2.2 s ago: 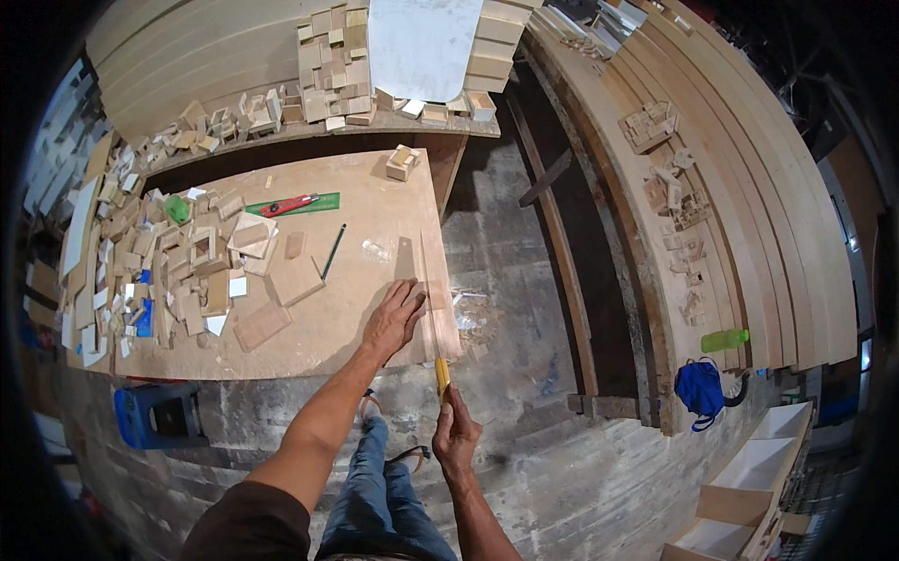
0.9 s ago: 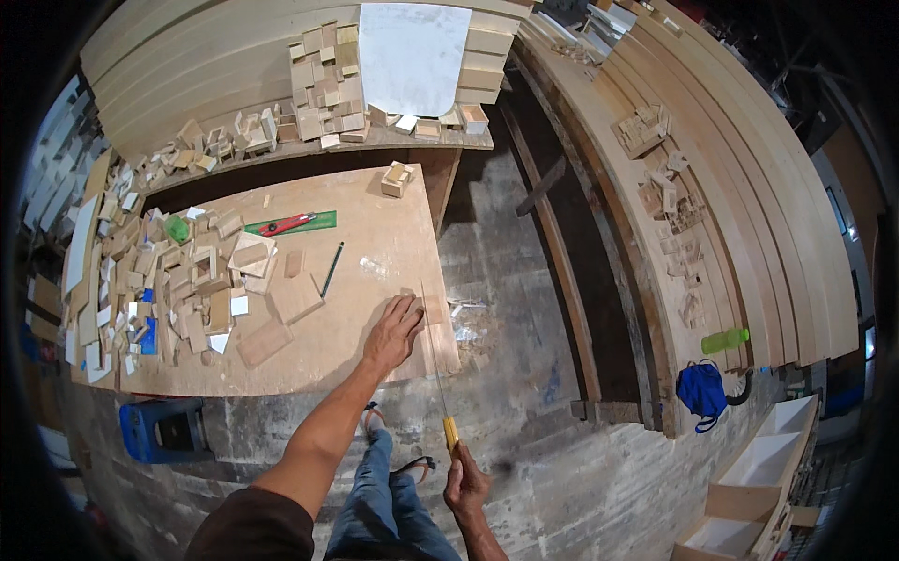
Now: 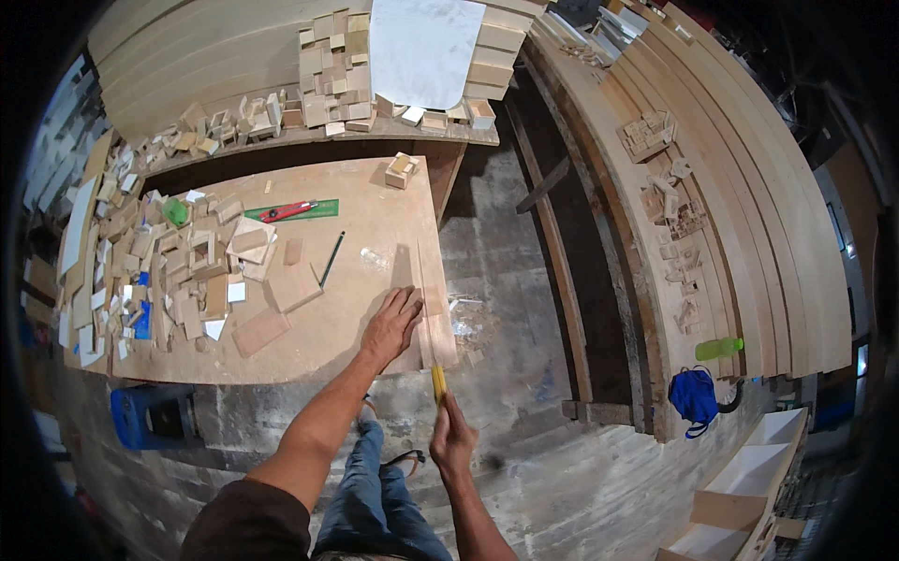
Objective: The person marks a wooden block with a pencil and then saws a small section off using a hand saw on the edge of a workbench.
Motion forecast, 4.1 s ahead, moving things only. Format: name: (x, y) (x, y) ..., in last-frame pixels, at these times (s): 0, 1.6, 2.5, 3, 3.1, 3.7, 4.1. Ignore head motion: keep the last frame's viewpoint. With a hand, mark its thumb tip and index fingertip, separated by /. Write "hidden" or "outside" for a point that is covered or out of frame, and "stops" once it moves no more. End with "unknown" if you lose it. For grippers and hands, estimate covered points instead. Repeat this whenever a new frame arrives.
hand saw with yellow handle: (434, 351) (445, 391) (434, 342) (443, 376) (446, 389) (439, 375) (440, 389)
right hand: (443, 417)/(447, 395) (458, 449)/(462, 430) (452, 412)/(454, 392) (457, 434)/(462, 415) (462, 448)/(468, 429) (452, 438)/(456, 421) (453, 450)/(458, 431)

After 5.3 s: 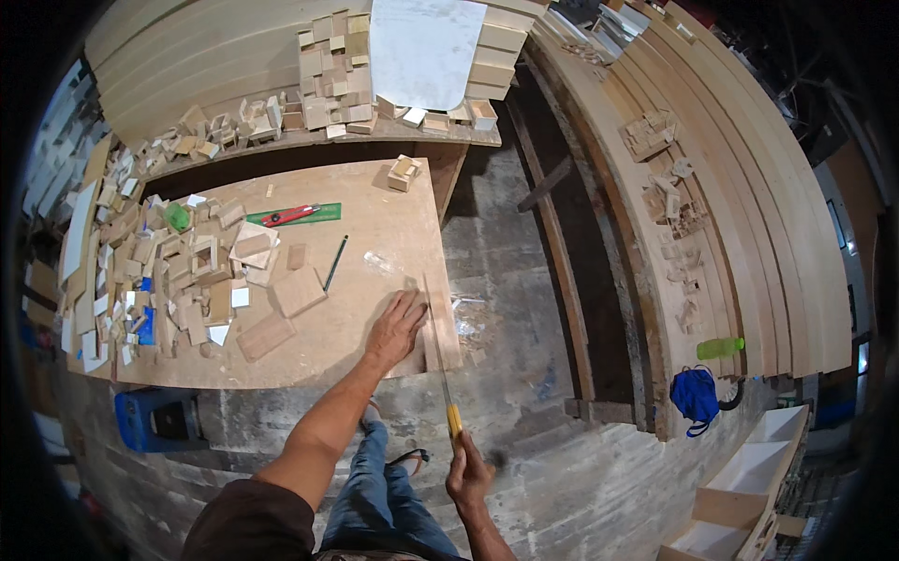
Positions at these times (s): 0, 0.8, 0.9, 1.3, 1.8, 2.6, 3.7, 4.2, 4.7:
hand saw with yellow handle: (447, 388) (443, 354) (441, 363) (441, 350) (507, 359) (465, 301) (463, 315) (460, 284) (462, 276)
small flat wooden block: (431, 307) (431, 307) (431, 307) (431, 307) (443, 276) (448, 258) stops
left hand: (420, 322)/(424, 306) (420, 323)/(427, 307) (417, 320)/(423, 304) (416, 321)/(422, 305) (426, 292)/(429, 267) (435, 266)/(433, 251) stops
right hand: (461, 447)/(467, 427) (451, 414)/(457, 392) (451, 426)/(456, 405) (451, 416)/(455, 395) (508, 457)/(532, 421) (468, 372)/(485, 345) (465, 380)/(478, 357) (464, 343)/(478, 318) (466, 333)/(476, 312)

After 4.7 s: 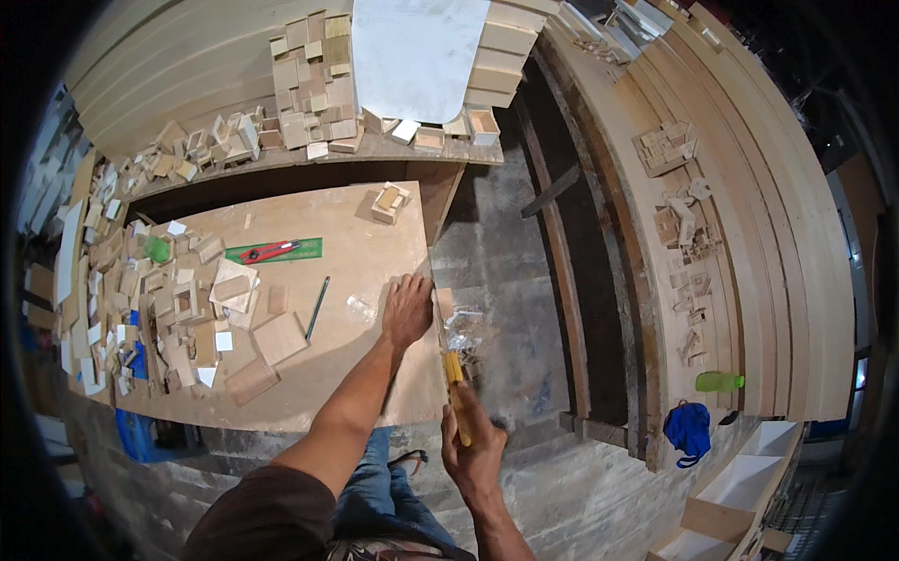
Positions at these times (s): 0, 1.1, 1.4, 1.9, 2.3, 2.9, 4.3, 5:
hand saw with yellow handle: (447, 345) (453, 335) (445, 322) (446, 322) (454, 336) (442, 306) (441, 298) (438, 297)
right hand: (448, 408)/(460, 384) (452, 391)/(461, 374) (444, 365)/(455, 348) (448, 356)/(461, 344) (452, 372)/(467, 356) (444, 333)/(453, 321) (447, 328)/(452, 318) (440, 318)/(446, 308)

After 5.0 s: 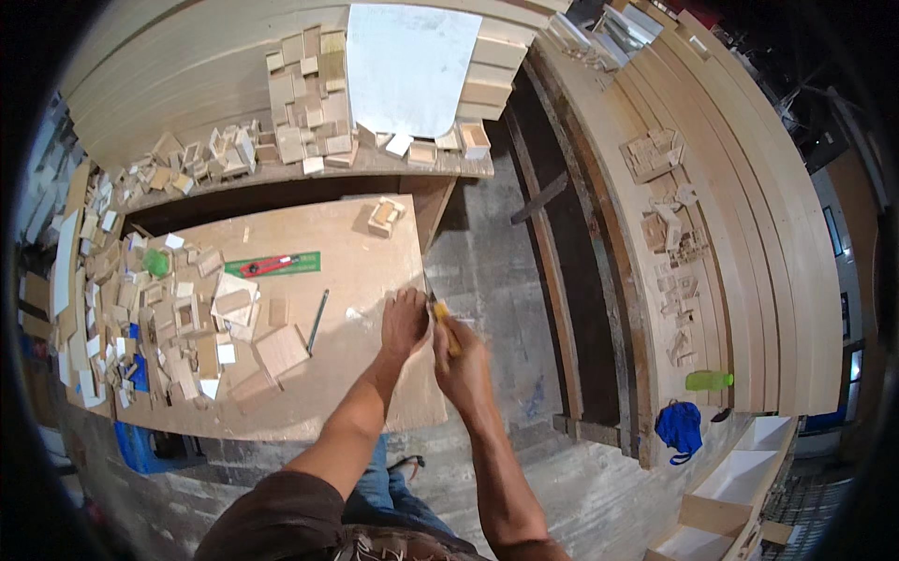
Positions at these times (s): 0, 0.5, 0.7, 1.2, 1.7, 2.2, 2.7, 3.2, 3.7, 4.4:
hand saw with yellow handle: (438, 309) (446, 331) (441, 301) (448, 335) (448, 323) (446, 316) (441, 320) (440, 295) (454, 339) (454, 343)
right hand: (441, 329)/(446, 318) (453, 363)/(456, 351) (448, 324)/(452, 313) (454, 372)/(461, 359) (452, 352)/(453, 341) (453, 341)/(456, 330) (445, 362)/(450, 343) (448, 311)/(450, 304) (465, 379)/(470, 362) (464, 385)/(467, 368)

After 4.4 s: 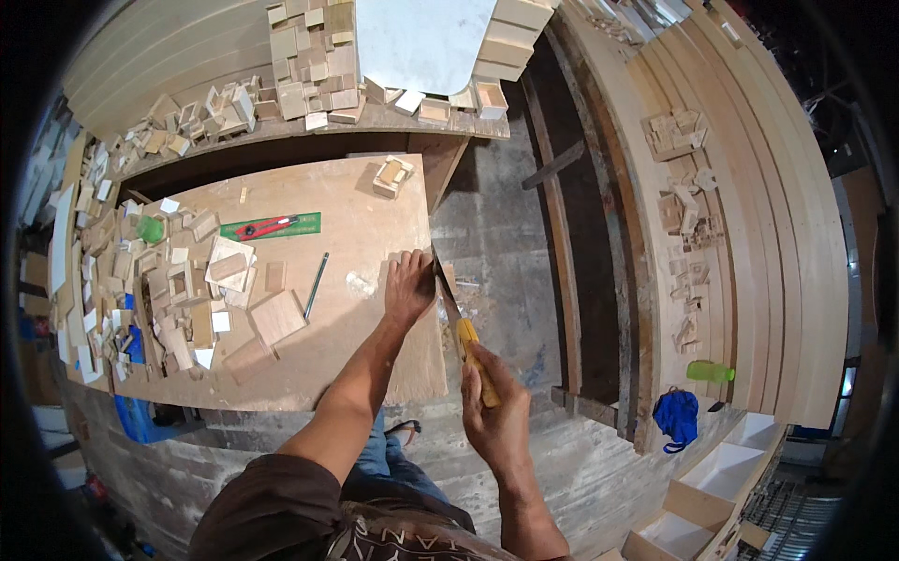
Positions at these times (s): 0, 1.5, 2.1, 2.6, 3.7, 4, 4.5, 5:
hand saw with yellow handle: (459, 318) (457, 296) (458, 327) (451, 292) (464, 308) (462, 278) (454, 305) (460, 295)
right hand: (469, 365)/(472, 345) (463, 330)/(464, 315) (464, 385)/(469, 363) (456, 339)/(461, 318) (470, 342)/(473, 323) (471, 303)/(472, 290) (457, 356)/(462, 335) (466, 340)/(468, 321)

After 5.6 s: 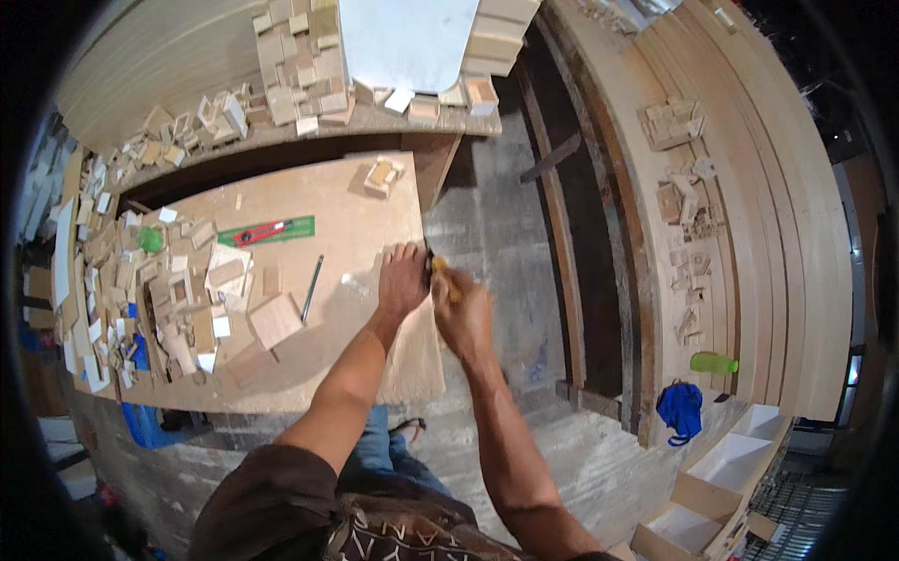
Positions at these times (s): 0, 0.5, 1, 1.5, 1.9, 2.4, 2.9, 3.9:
hand saw with yellow handle: (438, 264) (449, 325) (437, 283) (435, 275) (438, 271) (449, 368) (457, 275) (444, 316)
right hand: (437, 284)/(445, 276) (459, 370)/(463, 349) (432, 319)/(446, 301) (430, 324)/(440, 305) (442, 318)/(448, 305) (450, 441)/(462, 421) (463, 329)/(470, 308) (450, 373)/(457, 352)

